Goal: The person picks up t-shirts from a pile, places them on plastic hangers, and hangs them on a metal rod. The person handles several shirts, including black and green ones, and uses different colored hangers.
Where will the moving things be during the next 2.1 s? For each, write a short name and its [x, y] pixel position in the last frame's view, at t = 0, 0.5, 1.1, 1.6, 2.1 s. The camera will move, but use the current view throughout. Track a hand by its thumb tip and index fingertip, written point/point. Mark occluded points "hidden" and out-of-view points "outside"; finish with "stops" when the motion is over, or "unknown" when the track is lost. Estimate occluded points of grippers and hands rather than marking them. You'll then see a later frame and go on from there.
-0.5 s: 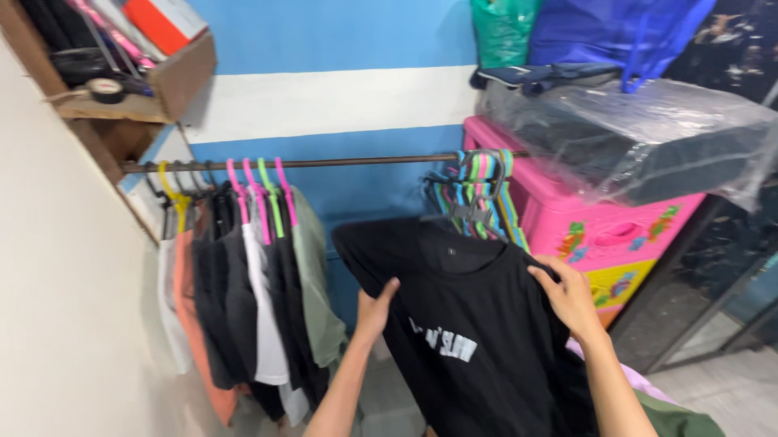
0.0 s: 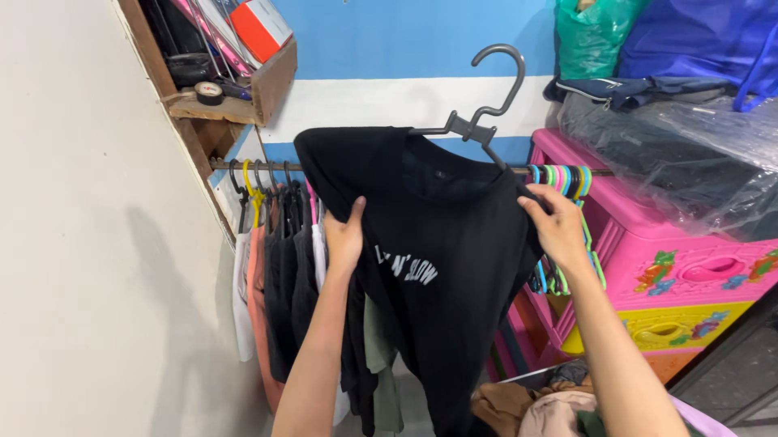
black t-shirt with white lettering: [428, 267] [483, 298] [518, 318] [533, 337] [535, 333]
gray plastic hanger: [470, 129] [519, 200] [547, 238] [567, 249] [573, 248]
left hand: [362, 199]/[351, 191] [419, 256]/[415, 253] [416, 281]/[410, 270] [435, 288]/[440, 283] [437, 283]/[441, 281]
right hand: [523, 201]/[526, 190] [573, 250]/[574, 242] [619, 278]/[621, 267] [637, 292]/[639, 279] [644, 299]/[644, 286]

